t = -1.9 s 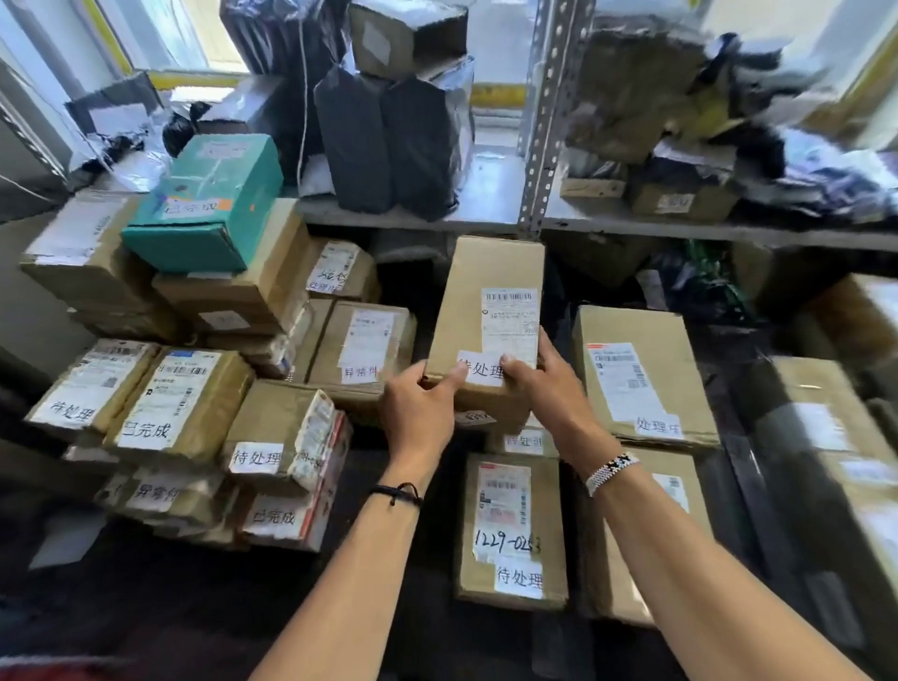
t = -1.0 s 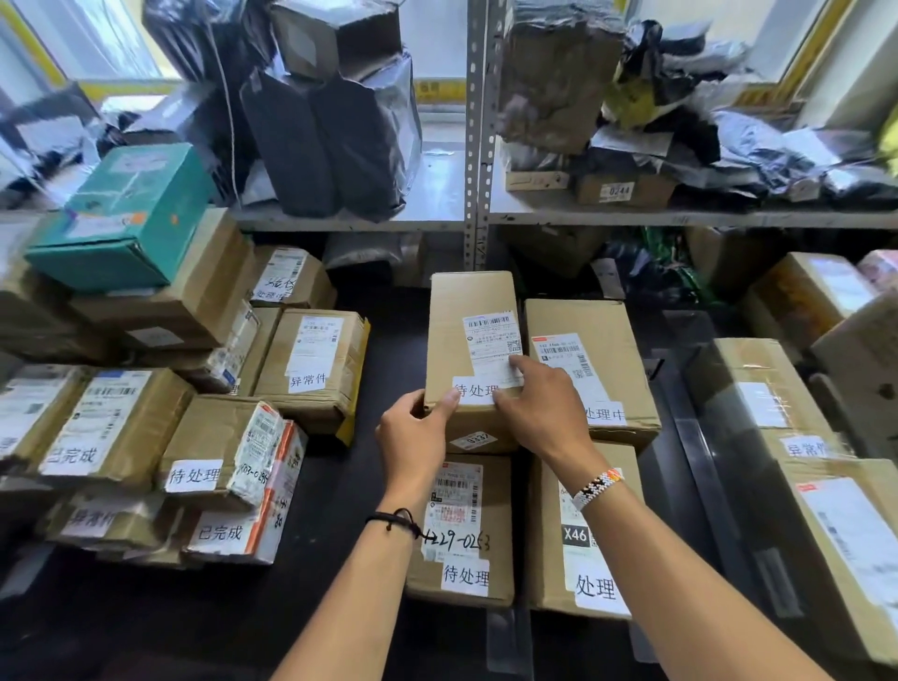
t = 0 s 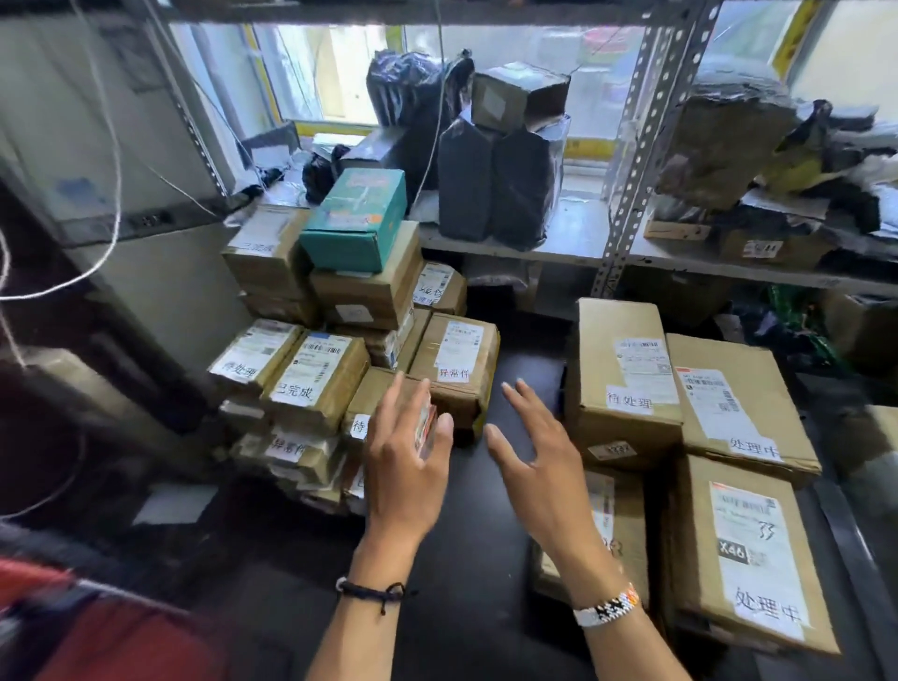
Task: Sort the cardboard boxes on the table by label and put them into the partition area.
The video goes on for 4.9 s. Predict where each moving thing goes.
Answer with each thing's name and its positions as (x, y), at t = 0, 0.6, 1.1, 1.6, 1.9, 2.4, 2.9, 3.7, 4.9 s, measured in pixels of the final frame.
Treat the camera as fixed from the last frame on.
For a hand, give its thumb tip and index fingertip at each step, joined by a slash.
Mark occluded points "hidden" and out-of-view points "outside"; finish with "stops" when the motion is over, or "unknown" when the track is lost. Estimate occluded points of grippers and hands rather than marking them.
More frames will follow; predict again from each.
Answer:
small box with barcode sticker labeled 待处理: (254, 352) (254, 352) (254, 352) (263, 369) (244, 363) (226, 331) (406, 350) (576, 476) (605, 492)
left hand: (443, 415)/(428, 378) (337, 483)/(311, 447) (238, 383)/(205, 366) (225, 344)/(235, 349) (217, 347)/(239, 347) (153, 325)/(177, 307) (367, 329)/(366, 295) (559, 451)/(556, 427) (582, 466)/(574, 450)
right hand: (487, 424)/(506, 378) (382, 496)/(393, 447) (289, 409)/(338, 360) (210, 393)/(266, 328) (214, 378)/(255, 331) (202, 327)/(257, 284) (398, 337)/(446, 293) (587, 469)/(627, 442) (609, 482)/(632, 451)

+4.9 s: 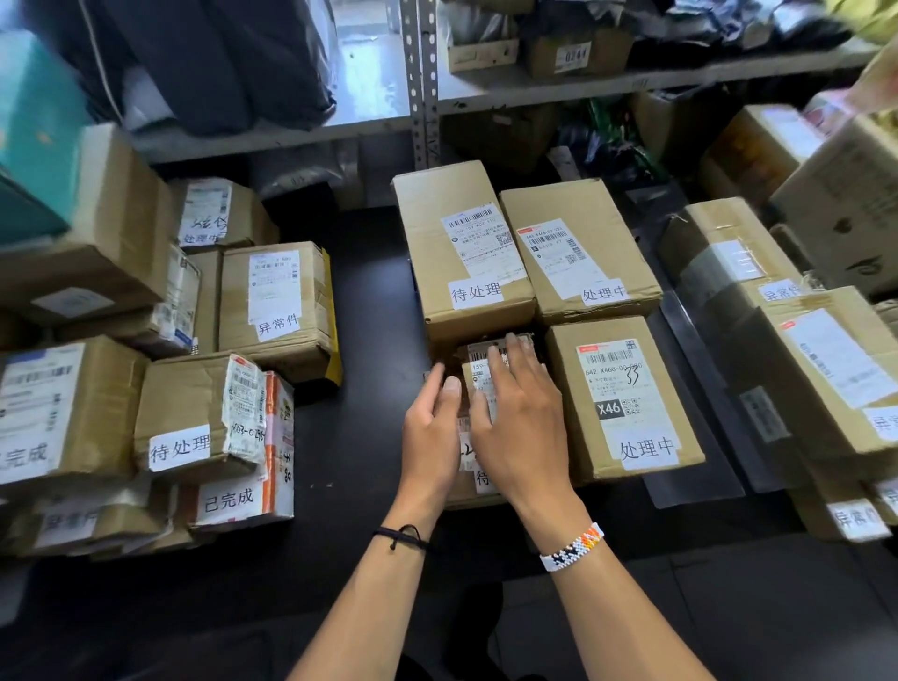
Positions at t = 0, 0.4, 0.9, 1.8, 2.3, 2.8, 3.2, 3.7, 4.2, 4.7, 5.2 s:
small box with barcode sticker labeled 待处理: (484, 393) (505, 388) (505, 388) (505, 388) (505, 388) (505, 388) (505, 388) (505, 388) (505, 388) hidden hidden
crumpled cardboard box labeled 待处理: (201, 416) (201, 416) (201, 416) (199, 405) (229, 387) (335, 380) (455, 384) (509, 368) (504, 364) (514, 365) (514, 365)
left hand: (453, 378)/(442, 360) (356, 372)/(363, 351) (205, 395)/(213, 367) (177, 408)/(145, 368) (185, 403)/(144, 357) (271, 389)/(262, 348) (392, 395)/(386, 355) (469, 376)/(453, 343) (466, 370)/(449, 339) (421, 357)/(405, 315) (266, 357)/(263, 318)
right hand: (482, 389)/(499, 343) (369, 387)/(381, 336) (227, 413)/(253, 362) (228, 408)/(210, 428) (251, 399)/(227, 412) (367, 377)/(373, 436) (508, 385)/(514, 456) (560, 371)/(555, 423) (557, 359)/(543, 367) (482, 334)/(535, 270) (277, 367)/(321, 296)

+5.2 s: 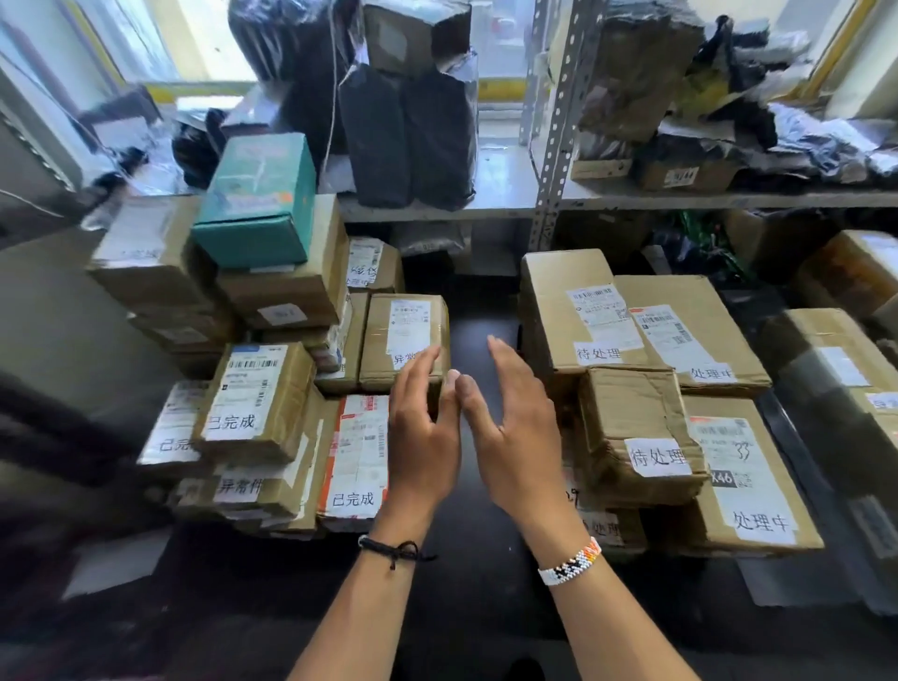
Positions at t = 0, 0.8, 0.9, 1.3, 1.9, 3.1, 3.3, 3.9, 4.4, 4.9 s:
small box with blue-marked sticker labeled 已完成: (254, 396) (252, 396) (257, 397) (255, 401) (262, 358) (306, 345) (332, 338) (478, 372) (558, 498) (722, 583)
left hand: (449, 373)/(438, 346) (215, 390)/(186, 370) (222, 394)/(208, 377) (200, 391)/(220, 371) (172, 363)/(179, 313) (223, 349)/(233, 303) (248, 341)/(257, 299) (422, 400)/(406, 359) (516, 548)/(477, 478) (697, 644)/(662, 549)
right hand: (464, 379)/(490, 335) (244, 384)/(272, 353) (243, 395)/(282, 360) (257, 395)/(277, 355) (244, 356)/(298, 301) (296, 346)/(337, 292) (335, 338)/(371, 284) (520, 379)/(540, 313) (634, 530)/(650, 435) (862, 659)/(843, 531)

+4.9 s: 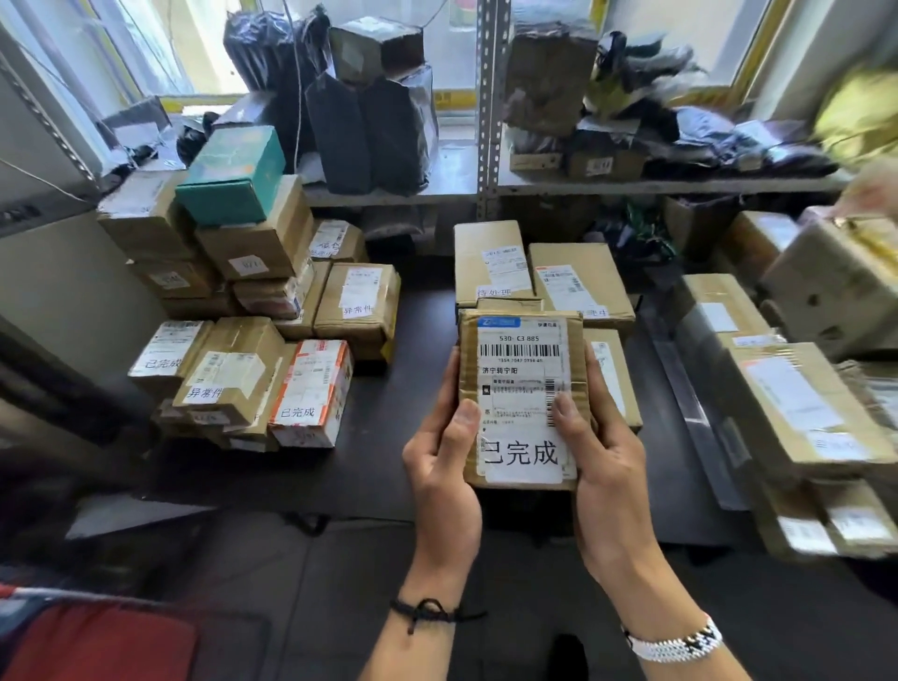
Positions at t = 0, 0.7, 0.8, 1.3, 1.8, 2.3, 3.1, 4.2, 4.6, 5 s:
small box with blue-marked sticker labeled 已完成: (521, 399) (670, 332) (658, 334) (633, 302) (712, 285) (719, 293) (650, 318) (655, 329) stops
left hand: (470, 403)/(463, 356) (638, 336)/(615, 312) (638, 338)/(613, 310) (624, 313)/(585, 279) (676, 302)/(653, 275) (691, 298)/(674, 285) (694, 355)/(669, 335) (678, 262)/(660, 234) (601, 251)/(581, 215) (419, 337)/(392, 303)
right hand: (556, 400)/(577, 344) (679, 333)/(698, 296) (670, 333)/(687, 299) (650, 307)/(662, 286) (722, 284)/(733, 265) (693, 308)/(728, 282) (644, 310)/(666, 307) (679, 248)/(687, 238) (639, 232)/(635, 211) (439, 321)/(437, 292)

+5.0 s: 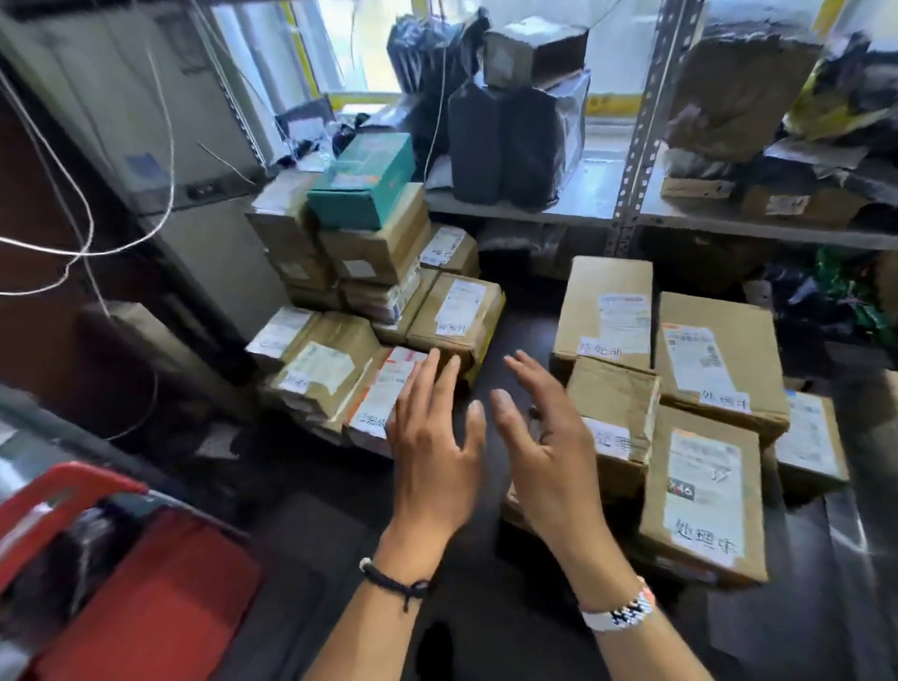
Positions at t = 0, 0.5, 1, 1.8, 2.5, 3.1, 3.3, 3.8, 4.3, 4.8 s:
orange and white box labeled 已完成: (387, 395) (383, 392) (408, 416) (429, 365) (448, 332) (531, 341) (621, 355) outside outside (833, 540)
left hand: (472, 404)/(453, 358) (341, 420)/(356, 374) (372, 446)/(376, 407) (404, 350)/(414, 337) (416, 318)/(433, 285) (507, 338)/(520, 292) (598, 357)/(603, 303) outside/(895, 415) (811, 476)/(799, 420) (797, 483)/(776, 423)
right hand: (490, 398)/(500, 360) (390, 413)/(406, 392) (407, 434)/(427, 422) (431, 368)/(461, 346) (454, 348)/(497, 317) (563, 364)/(601, 328) (657, 381)/(724, 342) outside (837, 517)/outside (788, 512)/(841, 495)

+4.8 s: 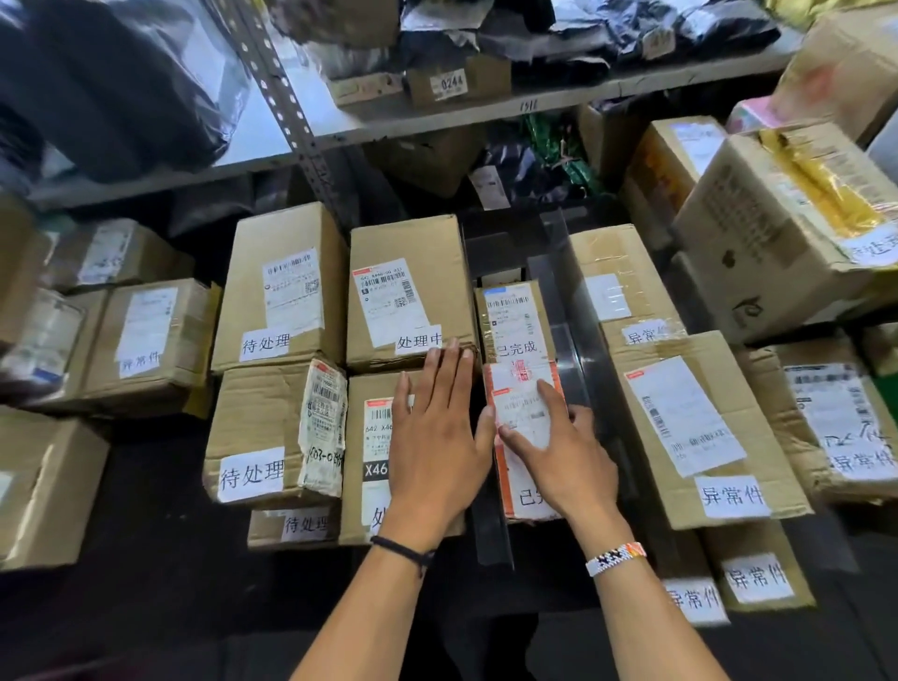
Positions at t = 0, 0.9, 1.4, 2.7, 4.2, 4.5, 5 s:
orange and white box labeled 已完成: (530, 438) (518, 479) stops
taped cardboard box labeled 异常件: (21, 470) (21, 470) (21, 470) (31, 466) (317, 299) (501, 326) (686, 365)
left hand: (486, 403)/(460, 348) (475, 400)/(461, 346) (254, 406)/(205, 338) outside (154, 319)/(202, 294) (409, 335)/(423, 301) (629, 404)/(638, 349)
right hand: (498, 425)/(543, 380) (509, 383)/(518, 344) (281, 389)/(288, 312) outside (270, 366)/(299, 275) (508, 391)/(573, 302) (736, 409)/(799, 350)

